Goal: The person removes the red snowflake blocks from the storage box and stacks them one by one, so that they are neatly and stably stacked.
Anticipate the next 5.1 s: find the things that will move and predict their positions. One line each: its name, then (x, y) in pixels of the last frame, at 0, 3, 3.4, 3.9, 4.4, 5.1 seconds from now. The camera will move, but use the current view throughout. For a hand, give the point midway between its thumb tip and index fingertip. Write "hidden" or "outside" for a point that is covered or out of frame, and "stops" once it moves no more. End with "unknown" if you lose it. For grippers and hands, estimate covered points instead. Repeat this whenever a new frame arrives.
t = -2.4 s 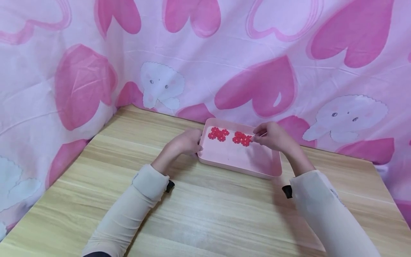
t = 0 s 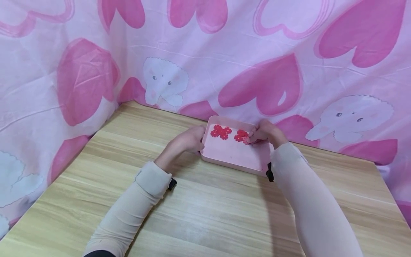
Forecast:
red snowflake block: (247, 141) (305, 161) stops
right hand: (249, 139) (307, 156) (302, 147) (280, 138) (266, 132) (254, 136)

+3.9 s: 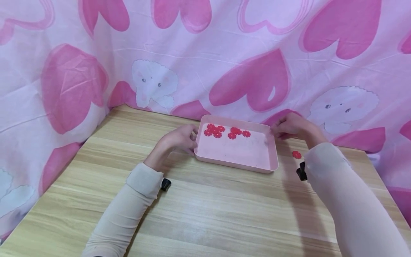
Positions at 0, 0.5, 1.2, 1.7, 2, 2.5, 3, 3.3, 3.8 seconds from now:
right hand: (272, 133) (257, 128) (246, 133) (246, 136) (246, 137) (246, 136) (247, 132) (254, 131) unknown

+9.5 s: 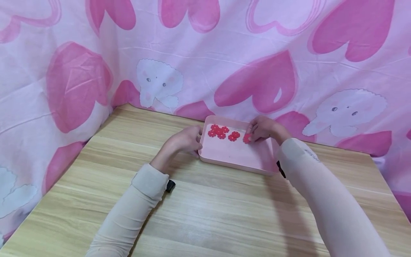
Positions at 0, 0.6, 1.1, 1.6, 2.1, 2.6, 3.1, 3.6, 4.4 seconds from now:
red snowflake block: (247, 138) (266, 135) (285, 137) (300, 144) (302, 150) (303, 155) (302, 156) stops
right hand: (249, 138) (268, 135) (290, 137) (305, 145) unknown

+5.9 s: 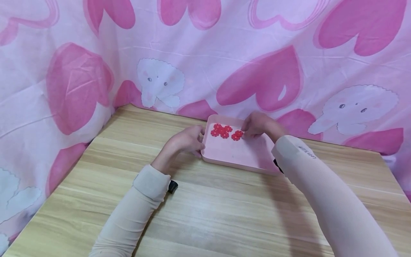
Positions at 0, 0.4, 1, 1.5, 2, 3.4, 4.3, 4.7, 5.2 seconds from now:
red snowflake block: (239, 133) (239, 135) (243, 137) (252, 134) (266, 133) (308, 152) (307, 155) stops
right hand: (244, 135) (241, 137) (245, 136) (256, 133) (270, 133) (311, 153) (311, 155) (307, 149) (297, 141)

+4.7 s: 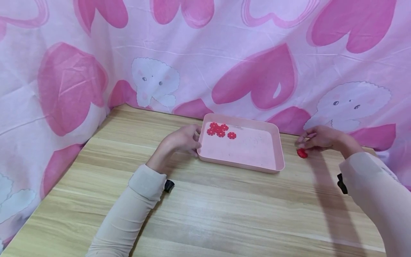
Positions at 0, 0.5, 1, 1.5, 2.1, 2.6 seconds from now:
right hand: (302, 146) (293, 139) (280, 133) (266, 128) (247, 125) (234, 131)

